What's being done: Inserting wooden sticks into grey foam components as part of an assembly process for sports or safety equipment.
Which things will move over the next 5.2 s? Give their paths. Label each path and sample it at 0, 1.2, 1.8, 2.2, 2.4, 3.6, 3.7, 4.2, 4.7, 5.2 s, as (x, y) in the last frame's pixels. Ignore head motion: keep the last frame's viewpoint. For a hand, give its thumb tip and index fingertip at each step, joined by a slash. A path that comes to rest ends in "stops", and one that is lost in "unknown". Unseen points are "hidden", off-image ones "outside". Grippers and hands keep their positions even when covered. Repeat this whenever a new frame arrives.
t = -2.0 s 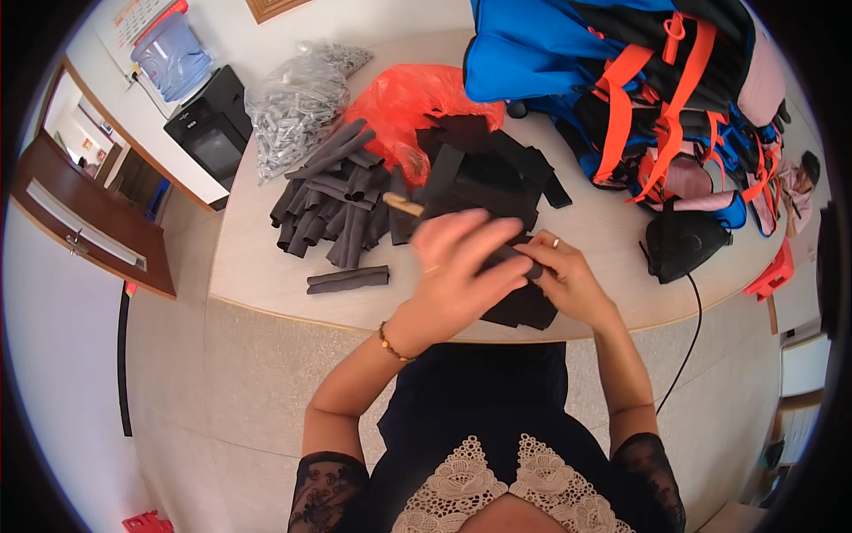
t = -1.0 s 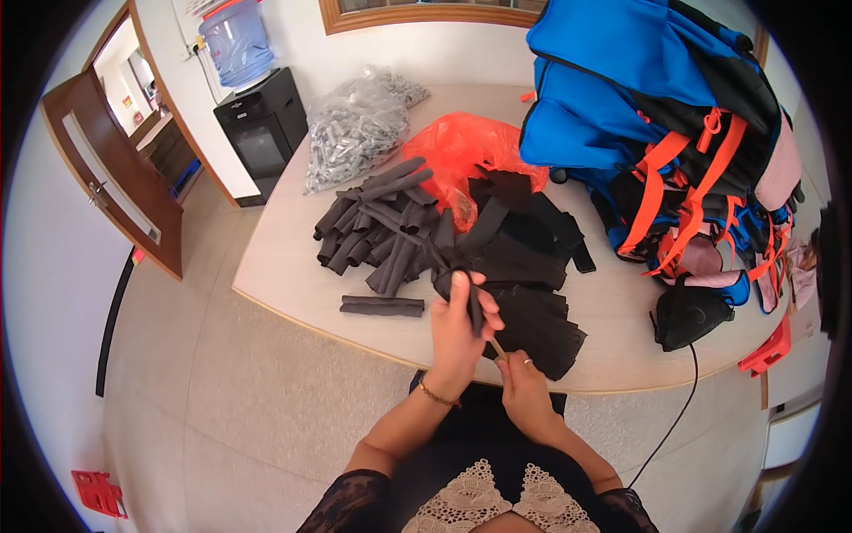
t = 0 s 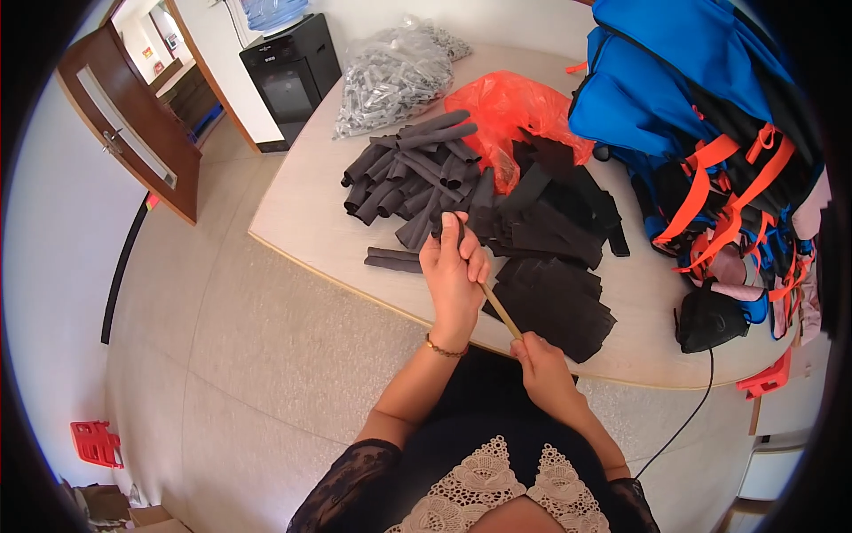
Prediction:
wooden stick with hooked tip: (493, 298) (489, 328) (560, 192) (590, 231) (608, 195) (600, 180) (582, 167) (577, 170) (650, 171) (615, 194)
grey fabric sleeve: (450, 232) (442, 248) (486, 226) (497, 301) (527, 261) (531, 288) (538, 291) (528, 283) (516, 269) hidden
left hand: (447, 215)/(468, 220) (324, 203)/(358, 190) (446, 172)/(469, 188) (412, 159)/(419, 182) (484, 200)/(493, 213) (538, 262)/(535, 262) (543, 268)/(540, 267) (530, 254)/(530, 259) (519, 257)/(516, 254) (455, 194)/(454, 151)
right hand: (516, 343)/(522, 352) (533, 377)/(534, 396) (527, 298)/(536, 289) (546, 319)/(545, 315) (568, 288)/(564, 289) (562, 262)/(564, 257) (561, 258)/(567, 255) (550, 258)/(560, 246) (595, 231)/(595, 213) (601, 244)/(594, 244)

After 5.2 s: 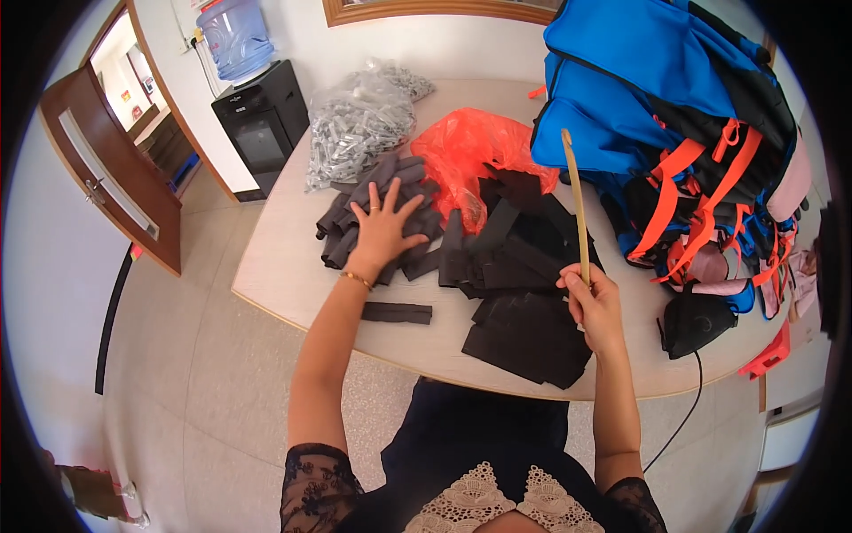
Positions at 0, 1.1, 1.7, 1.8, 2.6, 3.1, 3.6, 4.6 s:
wooden stick with hooked tip: (580, 221) (597, 241) (602, 268) (598, 281) (589, 277) (568, 287) (568, 288) (501, 295)
grey fabric sleeve: hidden (505, 277) (522, 271) (516, 265) (496, 261) (487, 265) (487, 267) (491, 282)
left hand: (426, 238)/(421, 196) (506, 276)/(506, 266) (555, 261)/(560, 253) (540, 247)/(545, 240) (503, 239)/(500, 232) (493, 256)/(497, 243) (493, 257)/(497, 247) (483, 268)/(506, 264)
right hand: (571, 273)/(565, 274) (603, 304)/(595, 304) (633, 320)/(625, 314) (641, 325)/(633, 318) (640, 319)/(632, 310) (629, 322)/(622, 313) (627, 324)/(618, 316) (534, 355)/(528, 350)

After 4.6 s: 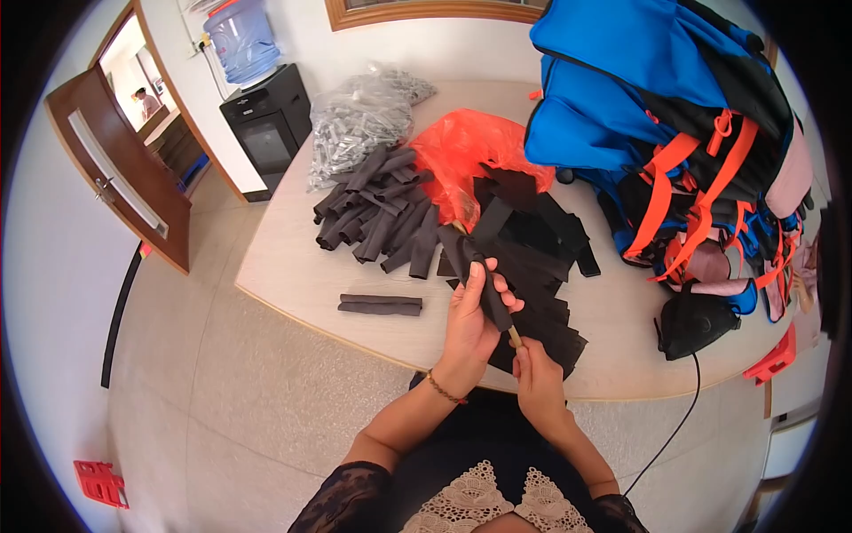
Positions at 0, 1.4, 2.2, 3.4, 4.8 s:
wooden stick with hooked tip: (490, 290) (670, 124) (523, 196) (600, 262) (491, 320)
grey fabric sleeve: (477, 277) (592, 230) (505, 314) hidden hidden
grey fabric sleeve: hidden hidden hidden (502, 272) (451, 261)
left hand: (468, 263)/(492, 260) (517, 350)/(517, 368) (502, 279)/(503, 270) (519, 272)/(526, 263) (437, 233)/(459, 238)
right hand: (522, 351)/(517, 346) (622, 194)/(616, 223) (522, 284)/(522, 294) (638, 308)/(636, 298) (533, 373)/(535, 363)

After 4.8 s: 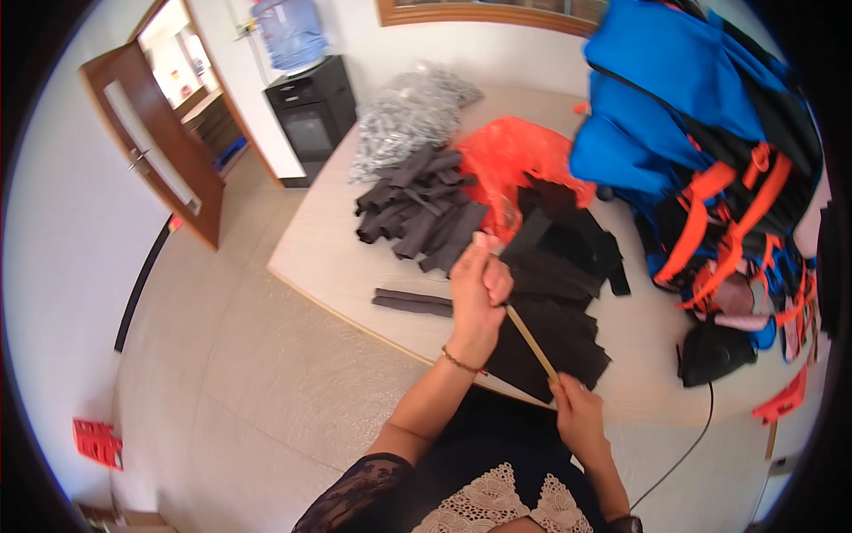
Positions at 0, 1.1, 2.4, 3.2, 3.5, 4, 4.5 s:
wooden stick with hooked tip: (522, 329) (544, 362) (613, 220) (625, 214) (647, 291) (611, 290) (548, 271)
grey fabric sleeve: (490, 266) (482, 285) (542, 308) (413, 194) hidden hidden hidden
grey fabric sleeve: hidden hidden hidden (565, 276) (556, 274) (559, 278) (544, 272)
left hand: (481, 238)/(501, 245) (427, 217)/(445, 224) (544, 262)/(544, 267) (586, 265)/(588, 252) (583, 260)/(585, 254) (590, 270)/(596, 265) (547, 255)/(566, 255)
right hand: (556, 386)/(559, 376) (587, 402)/(590, 400) (574, 303)/(575, 281) (650, 265)/(640, 263) (677, 333)/(673, 327) (645, 321)/(643, 315) (583, 323)/(586, 304)

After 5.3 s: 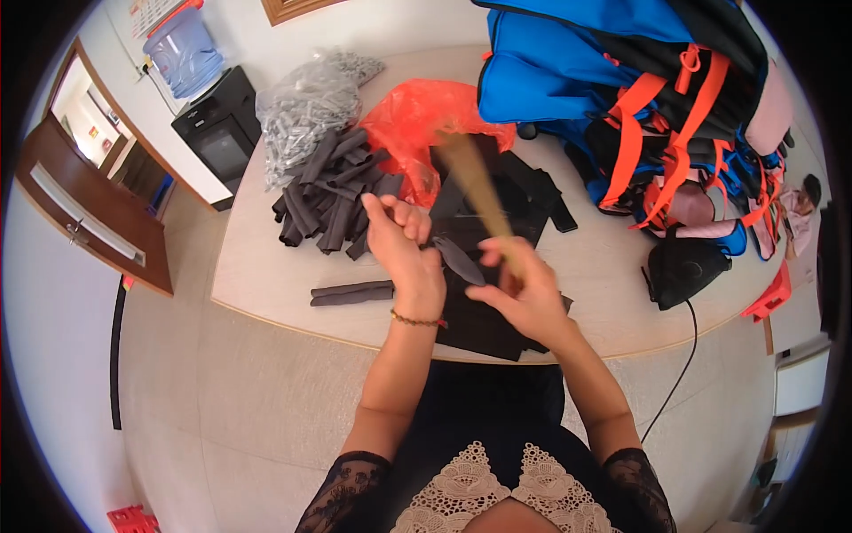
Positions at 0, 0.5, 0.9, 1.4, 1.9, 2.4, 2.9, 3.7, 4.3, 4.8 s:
wooden stick with hooked tip: (478, 189) (514, 105) (503, 129) (508, 142) (422, 106) (582, 168) (569, 221) (547, 237) (467, 229) (483, 293)
grey fabric sleeve: (453, 256) (495, 244) (485, 239) (470, 267) (380, 160) (376, 187) stops
grey fabric sleeve: hidden hidden hidden hidden hidden (482, 238) (469, 228) (461, 239) (465, 235) (428, 239)
left hand: (357, 197)/(389, 205) (490, 273)/(498, 286) (437, 276)/(449, 279) (450, 232)/(456, 233) (387, 189)/(383, 182) (514, 229)/(509, 219) (493, 217)/(485, 206) (473, 222)/(475, 210) (455, 212)/(474, 203) (397, 193)/(423, 199)
right hand: (485, 294)/(497, 256) (505, 206)/(506, 215) (506, 184)/(513, 198) (479, 229)/(494, 239) (424, 141)/(429, 138) (616, 218)/(607, 215) (616, 263)/(610, 253) (606, 261)/(604, 248) (517, 279)/(516, 260) (525, 339)/(525, 329)

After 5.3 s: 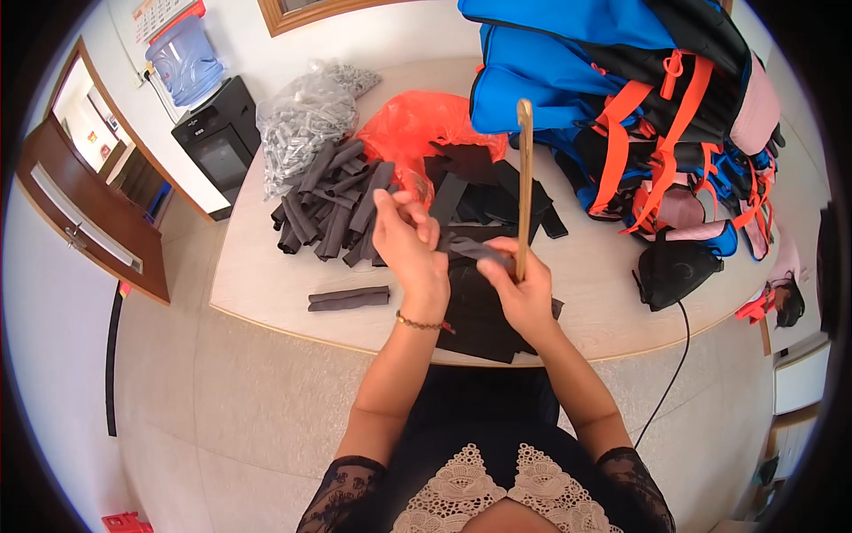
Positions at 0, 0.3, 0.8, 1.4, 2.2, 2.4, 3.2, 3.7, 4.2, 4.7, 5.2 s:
wooden stick with hooked tip: (526, 187) (478, 182) (456, 135) (494, 142) (468, 188) (492, 184) (427, 209) (454, 250) (412, 388) (509, 194) (562, 184)
grey fabric sleeve: (473, 249) (479, 240) (476, 271) (482, 291) (467, 292) (477, 288) (426, 325) (372, 207) (365, 216) hidden hidden
grey fabric sleeve: hidden hidden hidden hidden hidden hidden hidden hidden (491, 323) (487, 279) (501, 246)
left hand: (371, 193)/(406, 197) (488, 244)/(498, 249) (465, 245)/(466, 239) (440, 230)/(457, 235) (420, 209)/(439, 213) (413, 214)/(430, 211) (409, 268)/(428, 291) (383, 194)/(366, 177) (348, 266)/(355, 252) (429, 284)/(429, 262) (519, 279)/(519, 258)
right hand: (483, 266)/(494, 250) (495, 224)/(503, 228) (485, 217)/(507, 233) (475, 234)/(478, 238) (471, 272)/(478, 270) (477, 260)/(483, 262) (444, 278)/(447, 275) (471, 341)/(465, 338) (468, 399)/(467, 387) (520, 259)/(527, 250) (544, 244)/(539, 250)

